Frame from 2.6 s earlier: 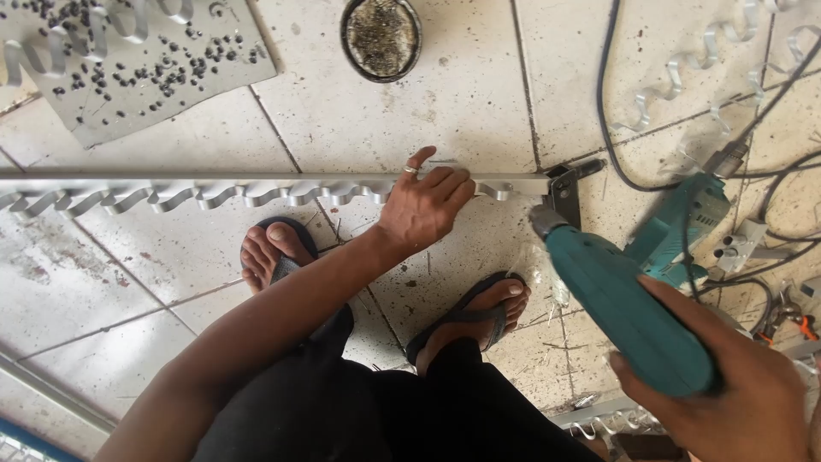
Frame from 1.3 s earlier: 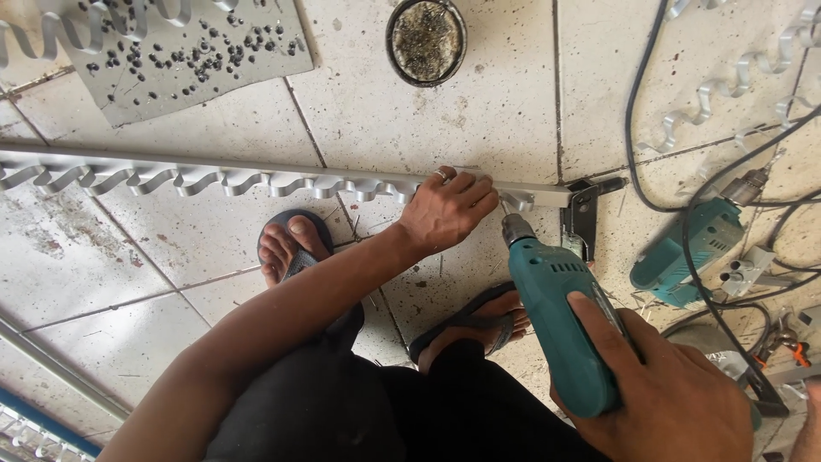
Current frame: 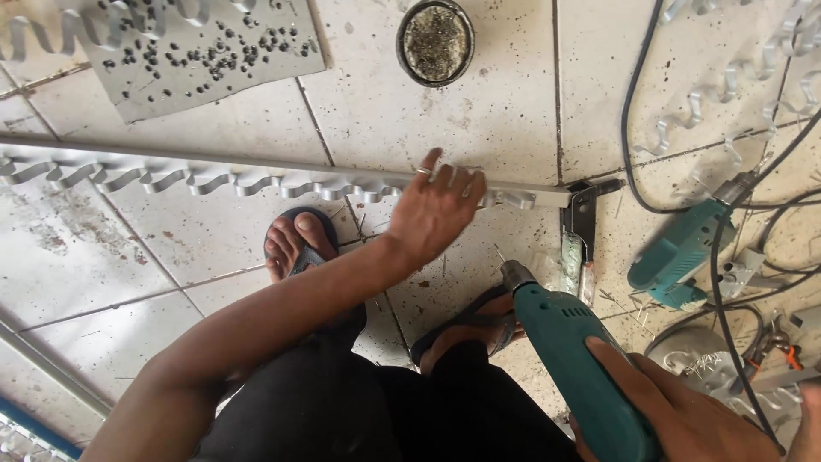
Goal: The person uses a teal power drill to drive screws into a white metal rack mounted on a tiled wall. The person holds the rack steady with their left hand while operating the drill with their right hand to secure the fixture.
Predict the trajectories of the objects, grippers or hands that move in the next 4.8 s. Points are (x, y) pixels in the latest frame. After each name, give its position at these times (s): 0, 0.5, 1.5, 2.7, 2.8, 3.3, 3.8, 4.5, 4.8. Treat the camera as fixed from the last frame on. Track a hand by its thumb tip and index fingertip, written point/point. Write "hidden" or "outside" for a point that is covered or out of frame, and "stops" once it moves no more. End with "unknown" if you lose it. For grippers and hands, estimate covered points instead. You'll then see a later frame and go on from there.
teal power drill: (575, 366) (539, 327) (519, 296) (506, 298) (503, 292) (530, 357) (483, 326) (474, 312) (475, 309)
long white metal rack with wavy hooks: (257, 176) (247, 177) (246, 171) (246, 174) (247, 174) (237, 178) (229, 170) stops
left hand: (456, 207)/(478, 176) (434, 192)/(453, 191) (448, 189)/(446, 190) (436, 192)/(443, 195) (436, 192)/(443, 195) (421, 198)/(438, 172) (400, 189)/(410, 196) (412, 195)/(415, 201) (414, 194)/(417, 200)
right hand: (557, 448)/(588, 327) (538, 395)/(556, 295) (537, 383)/(510, 270) (530, 373)/(491, 272) (531, 373)/(488, 272) outside/(542, 320) (492, 389)/(489, 297) (481, 373)/(479, 281) (490, 382)/(469, 278)

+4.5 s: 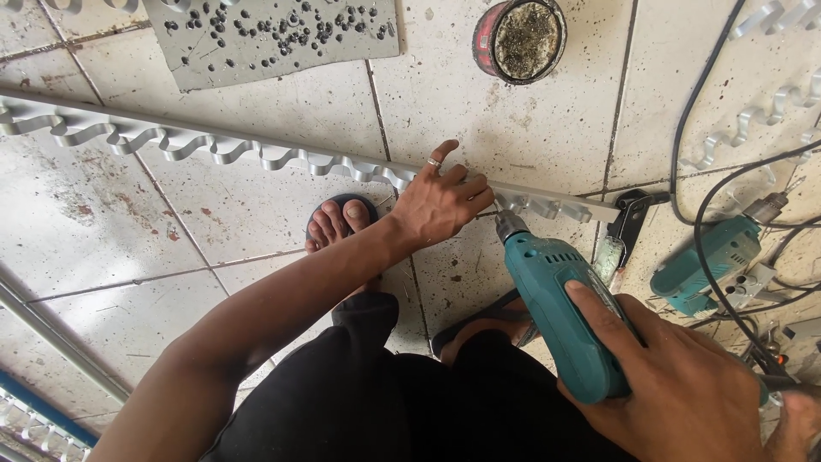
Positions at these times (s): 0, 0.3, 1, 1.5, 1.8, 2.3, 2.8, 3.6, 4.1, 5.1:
teal power drill: (562, 311) (559, 307) (549, 291) (574, 350) (557, 356) (526, 313) (521, 307) (506, 293) (509, 295) (522, 332)
long white metal rack with wavy hooks: (293, 153) (292, 153) (304, 155) (292, 155) (289, 160) (276, 152) stops
left hand: (475, 188)/(478, 194) (477, 187)/(480, 194) (479, 191)/(483, 190) (460, 191)/(477, 178) (430, 186)/(441, 185) (429, 182)/(439, 186) (427, 183)/(438, 188) (435, 183)/(438, 185) (433, 185)/(437, 187) (430, 191)/(439, 188)
right hand: (563, 370)/(574, 281) (568, 378)/(559, 277) (579, 366)/(539, 274) (567, 452)/(580, 318) (563, 450)/(569, 327) (539, 383)/(530, 289) (530, 373)/(521, 282) (528, 373)/(498, 262) (528, 382)/(499, 263) (509, 425)/(517, 305)

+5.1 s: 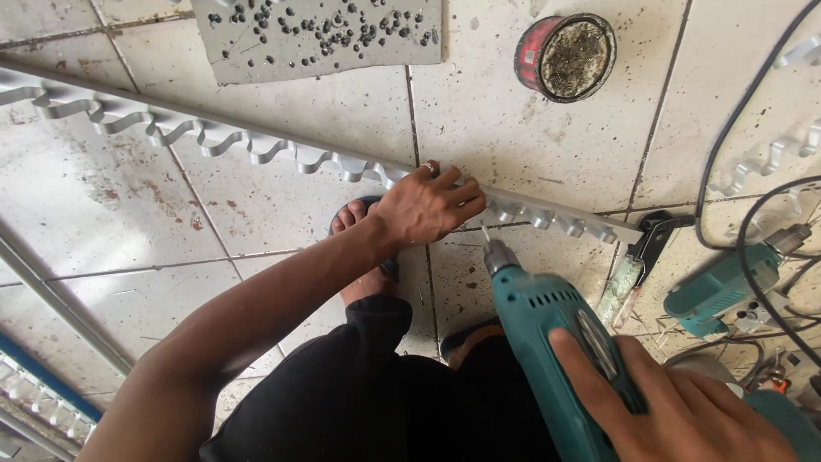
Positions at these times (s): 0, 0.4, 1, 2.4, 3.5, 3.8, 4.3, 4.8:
teal power drill: (555, 357) (571, 382) (519, 327) (497, 314) (500, 303) (504, 323) (628, 418) (623, 402)
long white metal rack with wavy hooks: (308, 151) (312, 157) (301, 150) (293, 146) (298, 145) (297, 149) (364, 167) (408, 166)
left hand: (459, 201)/(469, 199) (428, 194)/(446, 189) (422, 175)/(435, 192) (432, 174)/(432, 190) (436, 183)/(440, 190) (436, 185)/(436, 191) (470, 198)/(484, 203) (528, 220)/(540, 197)
right hand: (537, 448)/(552, 329) outside/(565, 351) (572, 419)/(519, 307) (529, 374)/(484, 283) (545, 395)/(481, 276) (534, 419)/(502, 294) outside/(635, 389) outside/(636, 381)

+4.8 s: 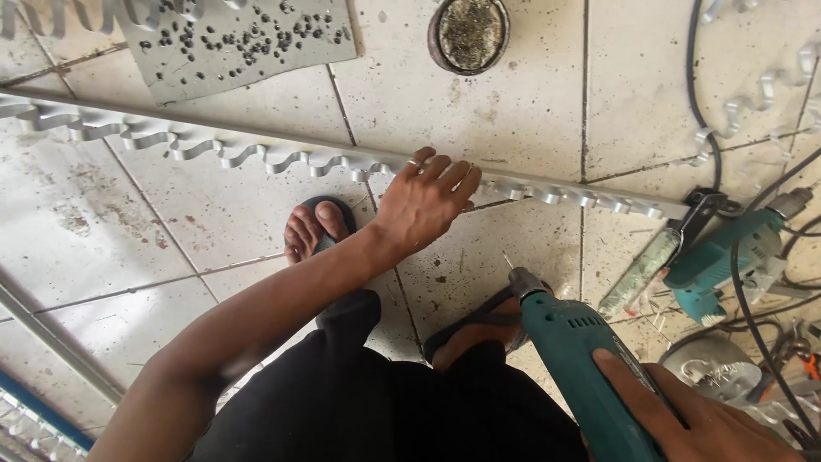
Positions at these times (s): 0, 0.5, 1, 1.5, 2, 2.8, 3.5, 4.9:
teal power drill: (584, 372) (540, 322) (512, 283) (500, 290) (489, 280) (481, 271) (531, 342) (446, 266)
long white metal rack with wavy hooks: (339, 157) (329, 155) (313, 151) (314, 151) (313, 151) (310, 149) (305, 146) (280, 147)
left hand: (469, 197)/(473, 171) (440, 176)/(448, 170) (437, 172)/(445, 175) (435, 169)/(440, 175) (437, 175)/(443, 174) (435, 172)/(437, 177) (392, 171)/(405, 158) (392, 163)/(391, 166)
right hand: outside/(596, 349) (529, 421)/(549, 291) (516, 356)/(523, 252) (518, 353)/(494, 264) (524, 335)/(477, 254) (512, 330)/(470, 246) (535, 453)/(537, 318) (465, 368)/(434, 238)

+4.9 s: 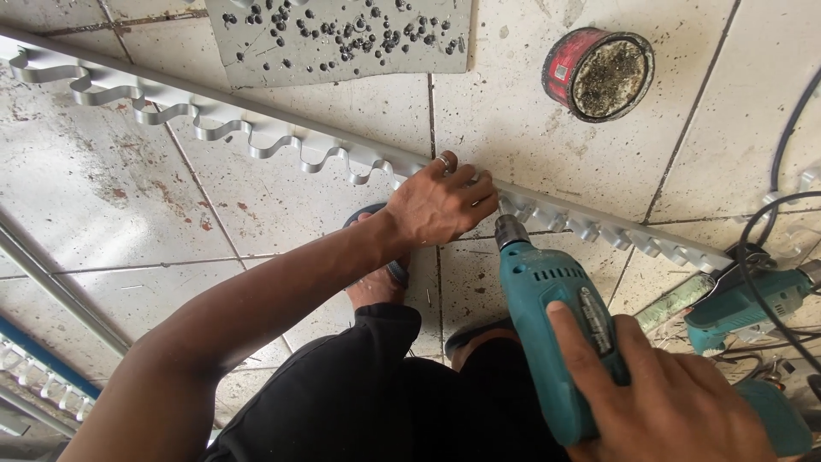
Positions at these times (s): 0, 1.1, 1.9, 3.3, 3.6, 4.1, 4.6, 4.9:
teal power drill: (558, 334) (551, 327) (600, 402) (588, 346) (576, 348) (569, 341) stops
long white metal rack with wavy hooks: (366, 154) (378, 155) (454, 186) (420, 176) stops
left hand: (483, 190)/(483, 193) (477, 191)/(486, 194) (537, 213)/(549, 215) (492, 194)/(497, 203) stops
right hand: (566, 436)/(556, 308) (590, 419)/(546, 304) outside/(603, 387) (576, 449)/(594, 332) (574, 438)/(577, 325) (585, 387)/(552, 327) (534, 435)/(558, 320) (554, 406)/(557, 320)

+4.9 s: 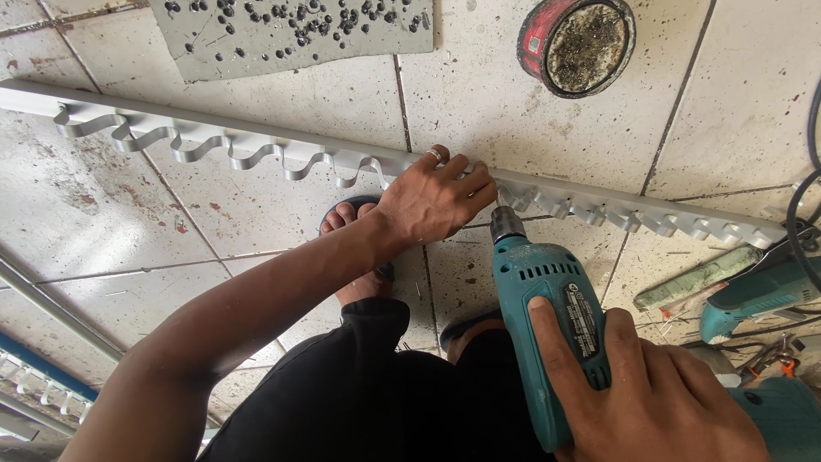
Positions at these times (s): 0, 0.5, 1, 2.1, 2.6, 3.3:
teal power drill: (552, 334) (548, 320) (570, 381) (519, 337) (514, 332) (475, 311)
long white metal rack with wavy hooks: (391, 163) (384, 163) (400, 168) (372, 160) stops
left hand: (471, 179)/(479, 185) (473, 180)/(477, 187) (468, 180)/(477, 183) (427, 171)/(422, 175) (428, 170)/(428, 179) (431, 167)/(428, 179)
right hand: (535, 403)/(536, 313) (547, 387)/(539, 291) outside/(563, 362) (508, 435)/(514, 314) (521, 429)/(504, 302) (487, 317)/(455, 287)

